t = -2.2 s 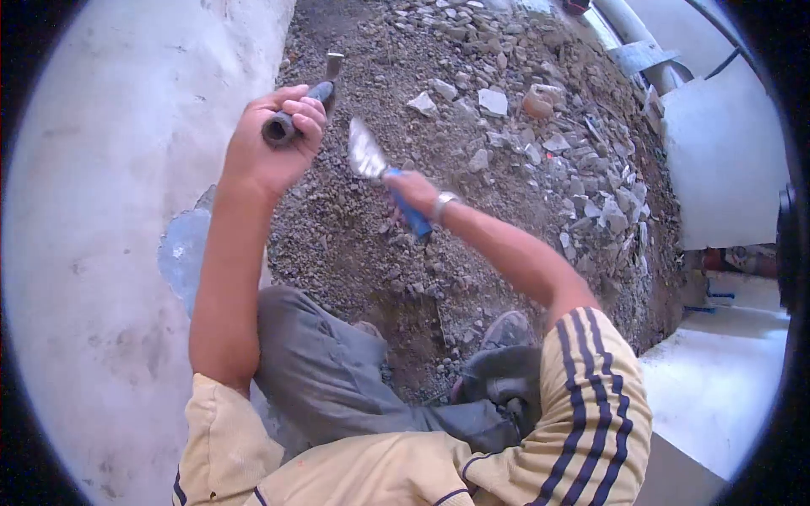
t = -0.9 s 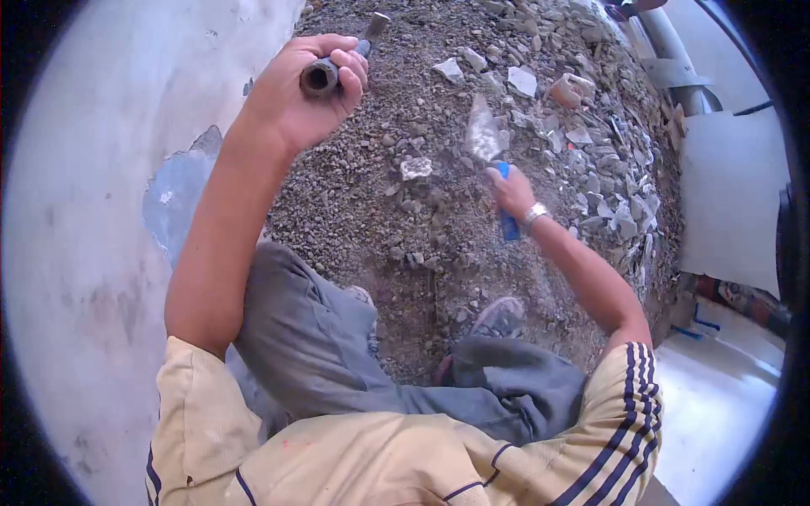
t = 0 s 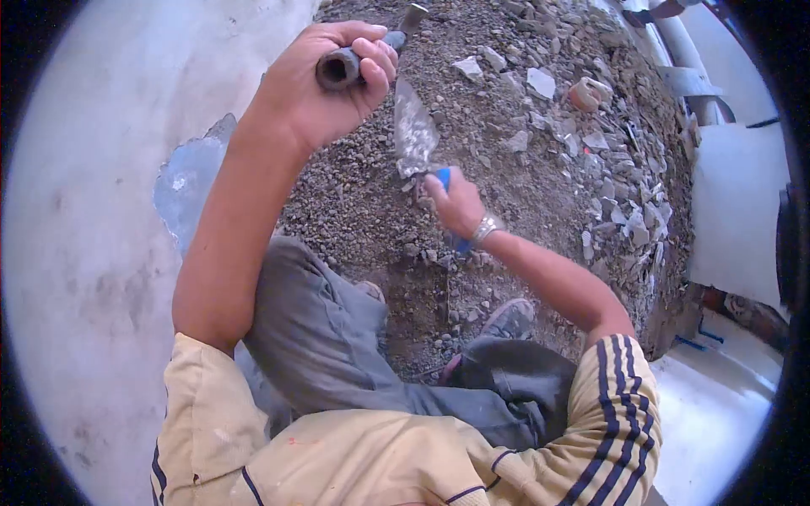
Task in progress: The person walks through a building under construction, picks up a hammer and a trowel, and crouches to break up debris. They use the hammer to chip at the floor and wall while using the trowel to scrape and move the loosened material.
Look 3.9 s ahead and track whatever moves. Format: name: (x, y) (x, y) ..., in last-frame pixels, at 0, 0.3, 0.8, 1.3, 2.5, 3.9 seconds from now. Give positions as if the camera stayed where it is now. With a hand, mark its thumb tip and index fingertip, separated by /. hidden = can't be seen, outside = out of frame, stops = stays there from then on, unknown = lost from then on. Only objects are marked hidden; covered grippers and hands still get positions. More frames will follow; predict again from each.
claw hammer with black handle: (391, 43) (398, 36) (432, 42) (389, 26) (415, 63) (399, 53)
trowel with blue handle: (425, 158) (415, 168) (501, 166) (519, 157) (490, 176) (528, 249)
left hand: (374, 29)/(374, 34) (378, 29)/(387, 31) (401, 34)/(406, 41) (365, 32)/(373, 38) (410, 54)/(414, 60) (378, 47)/(381, 52)
right hand: (428, 180)/(441, 183) (424, 182)/(439, 181) (496, 179)/(500, 190) (514, 157)/(511, 174) (500, 197)/(510, 193) (558, 262)/(558, 254)

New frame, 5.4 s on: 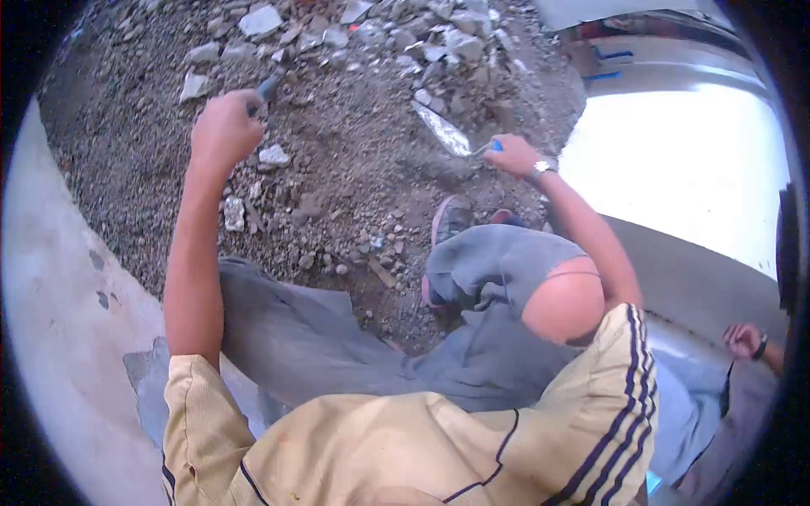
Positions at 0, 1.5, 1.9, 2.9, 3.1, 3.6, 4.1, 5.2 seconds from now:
claw hammer with black handle: (265, 91) (362, 279) (486, 475) (368, 451) (401, 446) (388, 432) (396, 429) (382, 448)
trowel with blue handle: (466, 145) (498, 202) (458, 189) (451, 275) (525, 187) (524, 209) (498, 233) (543, 186)
left hand: (252, 120)/(255, 107) (387, 259)/(332, 240) (502, 467)/(455, 471) (415, 490)/(397, 480) (433, 479)/(431, 468) (430, 474)/(394, 468) (442, 468)/(403, 464) (425, 482)/(391, 477)
right hand: (486, 159)/(494, 156) (494, 214)/(496, 206) (465, 204)/(470, 209) (474, 276)/(472, 261) (522, 209)/(523, 202) (525, 217)/(530, 210) (497, 243)/(500, 235) (533, 195)/(533, 199)

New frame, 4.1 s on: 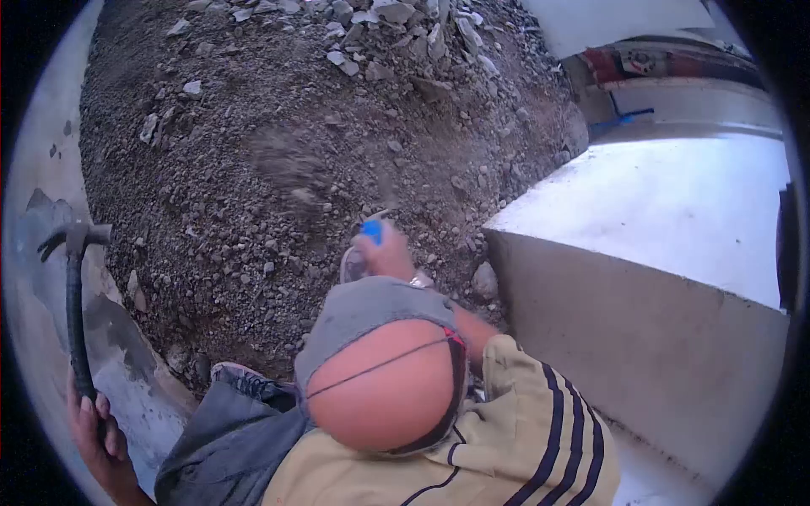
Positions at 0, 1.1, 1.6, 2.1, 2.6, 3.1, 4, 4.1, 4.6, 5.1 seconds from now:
claw hammer with black handle: (75, 316) (73, 340) (63, 329) (55, 341) (56, 330) (71, 340) (67, 359) (69, 356) (67, 379) (96, 447)
trowel with blue handle: (375, 225) (467, 184) (419, 176) (238, 180) (225, 203) (386, 217) (219, 265) (270, 250) (215, 304) (165, 219)
left hand: (80, 400)/(72, 370) (80, 413)/(77, 389) (75, 416)/(68, 384) (69, 422)/(64, 386) (66, 409)/(63, 375) (78, 409)/(74, 386) (74, 417)/(73, 385) (76, 418)/(77, 388) (72, 419)/(69, 384) (103, 474)/(99, 441)
right hand: (365, 234)/(381, 232) (447, 192)/(451, 201) (384, 183)/(387, 192) (234, 197)/(247, 204) (231, 225)/(243, 223) (359, 224)/(365, 235) (225, 284)/(237, 280) (261, 270)/(271, 270) (219, 332)/(228, 324) (171, 217)/(183, 196)

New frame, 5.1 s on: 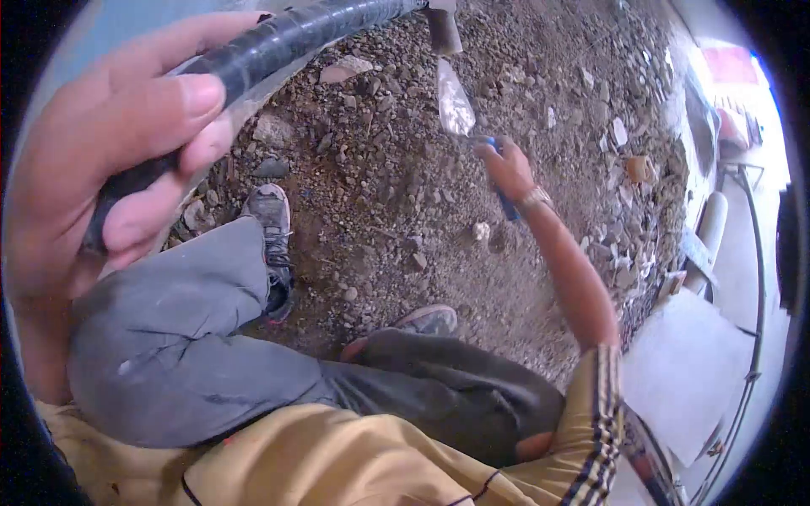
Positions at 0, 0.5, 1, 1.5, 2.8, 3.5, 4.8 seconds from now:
claw hammer with black handle: (272, 46) (188, 69) (143, 119) (164, 98) (234, 56) (178, 52) (240, 73)
trowel with blue handle: (471, 134) (454, 198) (400, 200) (342, 230) (488, 110) (441, 92) (534, 160)
left hand: (216, 64)/(251, 47) (122, 99)/(158, 76) (69, 162)/(152, 86) (97, 155)/(165, 83) (106, 185)/(147, 110) (61, 207)/(114, 109) (137, 162)/(160, 102)
right hand: (483, 149)/(492, 153) (458, 207)/(464, 220) (397, 214)/(408, 221) (371, 240)/(382, 224) (494, 129)/(503, 129) (425, 92)/(413, 108) (532, 149)/(515, 157)

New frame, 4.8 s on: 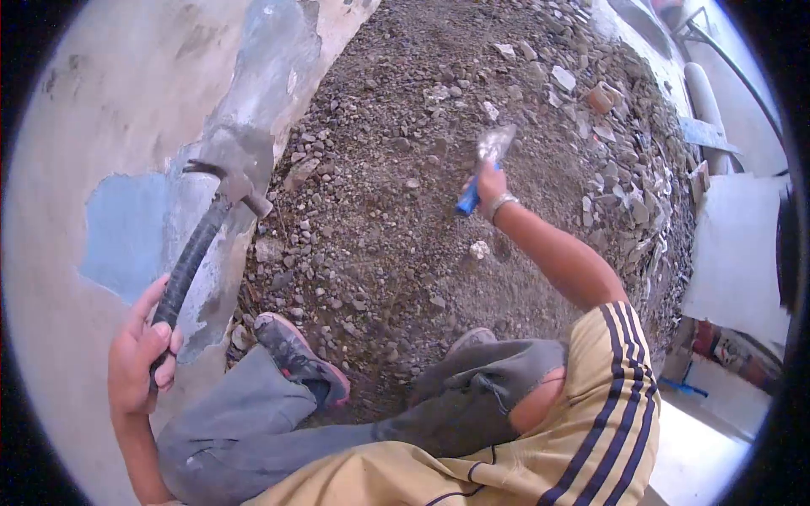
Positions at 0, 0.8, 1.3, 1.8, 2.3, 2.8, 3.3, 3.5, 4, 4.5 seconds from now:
claw hammer with black handle: (196, 250) (193, 240) (218, 240) (190, 251) (192, 263) (219, 236) (349, 158) (371, 148) (342, 90) (350, 69)
trowel with blue handle: (487, 162) (453, 149) (405, 154) (357, 133) (332, 271) (347, 308) (431, 118) (471, 152) (555, 231) (519, 269)
left hand: (163, 326)/(163, 283) (161, 313)/(163, 273) (178, 320)/(182, 270) (169, 306)/(174, 263) (174, 299)/(175, 264) (211, 281)/(200, 235) (296, 182)/(308, 146) (333, 146)/(336, 134) (318, 80)/(322, 82) (353, 44)/(343, 45)
right hand: (479, 154)/(469, 169) (434, 156)/(435, 167) (399, 162)/(397, 178) (354, 152)/(358, 159) (352, 279)/(363, 270) (369, 317)/(379, 306) (446, 138)/(454, 133) (486, 179)/(492, 174) (573, 259)/(574, 255) (534, 288)/(542, 287)

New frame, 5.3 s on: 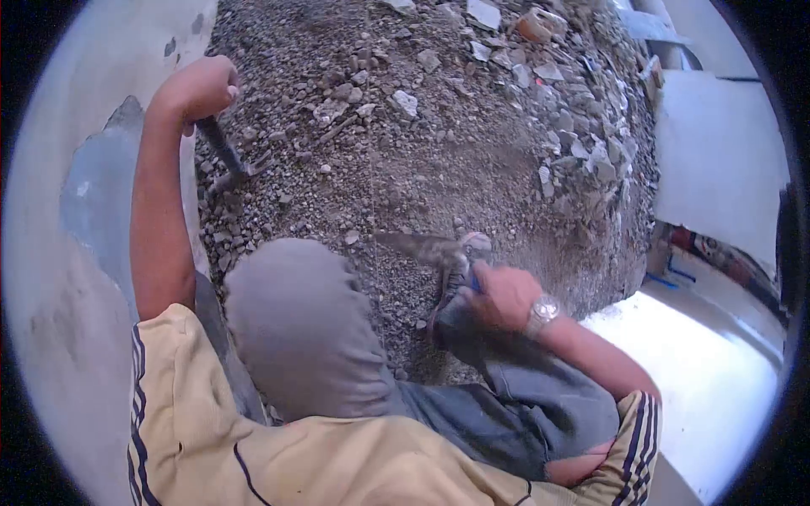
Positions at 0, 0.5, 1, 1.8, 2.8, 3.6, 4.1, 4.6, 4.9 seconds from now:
claw hammer with black handle: (221, 149) (227, 192) (238, 182) (197, 193) (211, 216) (228, 217) (215, 217) (212, 223) (216, 223)
trowel with blue handle: (445, 257) (453, 87) (433, 101) (343, 41) (316, 46) (494, 117) (504, 232) stops
grey chunk of broken concrete: hidden hidden hidden hidden hidden hidden (598, 159) (616, 145) (531, 124)
left hand: (230, 94)/(224, 100) (210, 215)/(206, 200) (210, 191)/(207, 180) (165, 223)/(164, 203) (178, 231)/(184, 215) (193, 232)/(193, 217) (178, 235)/(178, 223) (185, 247)/(189, 226) (187, 244)/(192, 225)
right hand: (469, 296)/(486, 281) (476, 110)/(486, 100) (464, 112)/(469, 102) (363, 63)/(377, 51) (326, 53)/(344, 53) (496, 150)/(501, 151) (587, 180)/(605, 150) (611, 153)/(616, 129) (543, 128)/(533, 105)

